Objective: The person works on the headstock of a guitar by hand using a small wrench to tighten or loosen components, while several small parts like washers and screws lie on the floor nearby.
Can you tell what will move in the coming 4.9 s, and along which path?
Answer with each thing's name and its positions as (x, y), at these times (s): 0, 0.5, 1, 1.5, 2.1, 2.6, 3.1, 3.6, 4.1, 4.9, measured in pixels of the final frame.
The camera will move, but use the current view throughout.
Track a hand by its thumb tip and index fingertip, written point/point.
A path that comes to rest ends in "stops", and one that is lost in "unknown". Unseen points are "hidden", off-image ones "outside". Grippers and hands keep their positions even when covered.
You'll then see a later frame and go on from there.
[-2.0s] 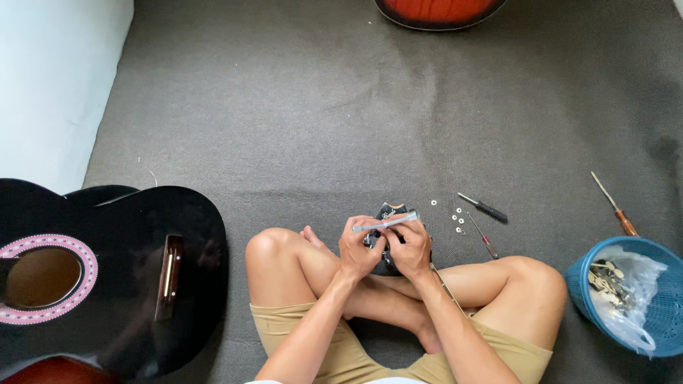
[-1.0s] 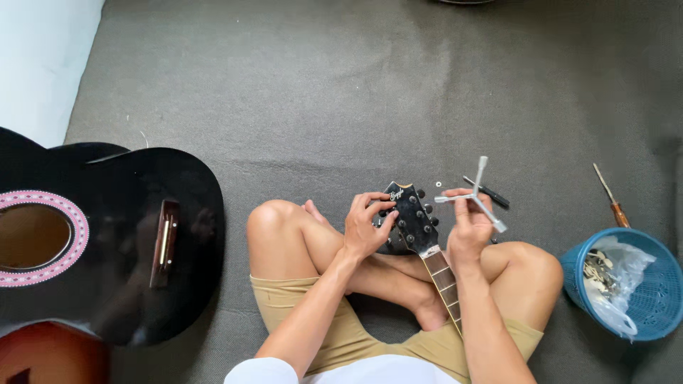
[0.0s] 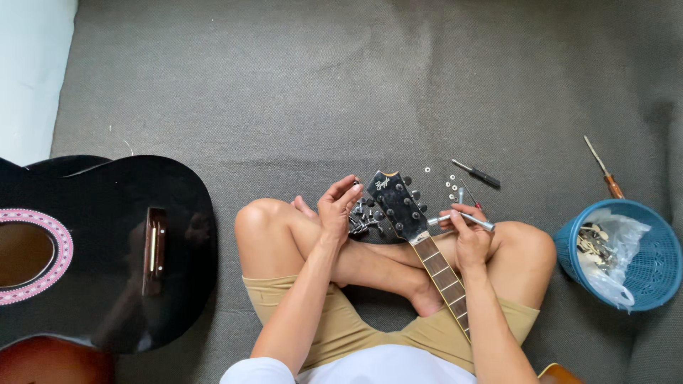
silver Y-shaped socket wrench: (460, 213) (458, 214) (457, 212) (426, 207) (389, 213) (380, 213) (386, 207) (388, 208) (387, 202) (383, 195)
guitar with black headstock and amber body: (435, 263) (435, 263) (435, 263) (435, 263) (433, 270) (435, 273) (436, 274) (435, 284) (441, 268) (437, 270)
left hand: (360, 187)/(353, 176) (364, 183)/(360, 174) (357, 191)/(361, 185) (362, 187)/(360, 181) (384, 216)/(377, 202) (384, 218)/(377, 201) (384, 218)/(378, 202) (387, 216)/(379, 202) stops
right hand: (454, 212)/(455, 205) (449, 210)/(450, 205) (452, 211)/(452, 201) (423, 202)/(413, 201) (387, 213)/(379, 217) (386, 239)/(371, 211) (382, 232)/(377, 202) (391, 236)/(391, 192) (385, 226)/(391, 182) (385, 211)/(397, 214)

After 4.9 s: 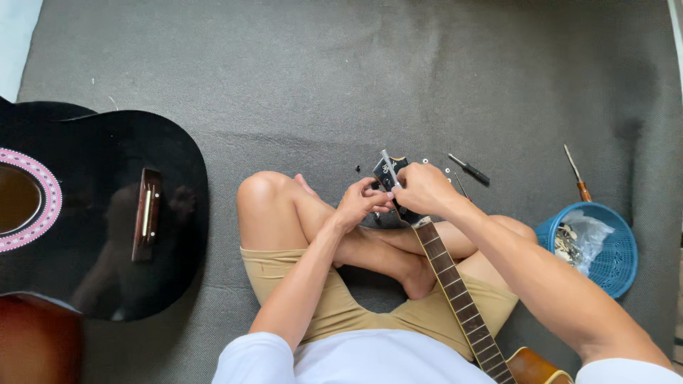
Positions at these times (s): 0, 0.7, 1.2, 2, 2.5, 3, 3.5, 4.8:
silver Y-shaped socket wrench: (393, 174) (380, 178) (381, 175) (379, 189) (377, 183) (375, 202) (385, 185) (386, 199)
right hand: (394, 190)/(404, 194) (388, 190)/(399, 197) (387, 198)/(396, 204) (382, 203)/(389, 200) (386, 203)/(394, 199) (394, 198)/(393, 195) (401, 191)/(406, 189) (400, 198)/(399, 191)

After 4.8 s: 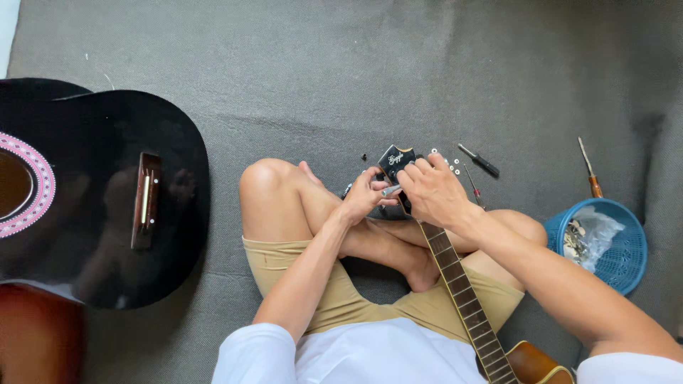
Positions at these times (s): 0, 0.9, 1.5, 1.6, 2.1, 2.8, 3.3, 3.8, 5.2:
silver Y-shaped socket wrench: (395, 189) (407, 206) (408, 170) (406, 168) (403, 169) (393, 175) (388, 179) (387, 202) (402, 170)

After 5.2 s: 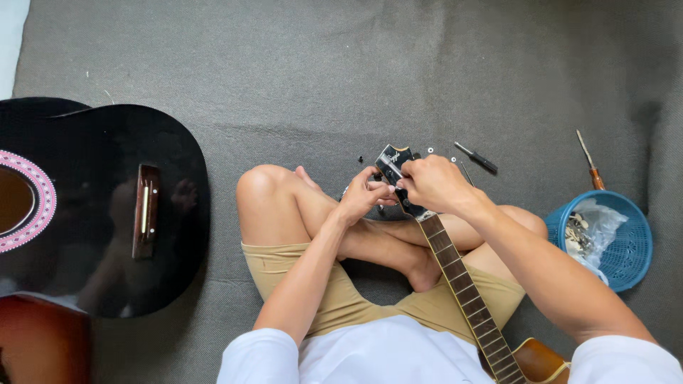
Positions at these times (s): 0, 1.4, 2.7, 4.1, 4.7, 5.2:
silver Y-shaped socket wrench: (396, 171) (383, 180) (395, 171) (398, 192) (399, 179) (398, 182)
left hand: (395, 190)/(389, 173) (394, 191)/(386, 179) (398, 193)/(388, 176) (391, 191)/(389, 177) (402, 188)/(398, 184) (399, 190)/(395, 191)
right hand: (404, 181)/(411, 185) (395, 187)/(399, 190) (405, 183)/(412, 183) (403, 184)/(395, 179) (420, 185)/(417, 173) (396, 185)/(401, 183)

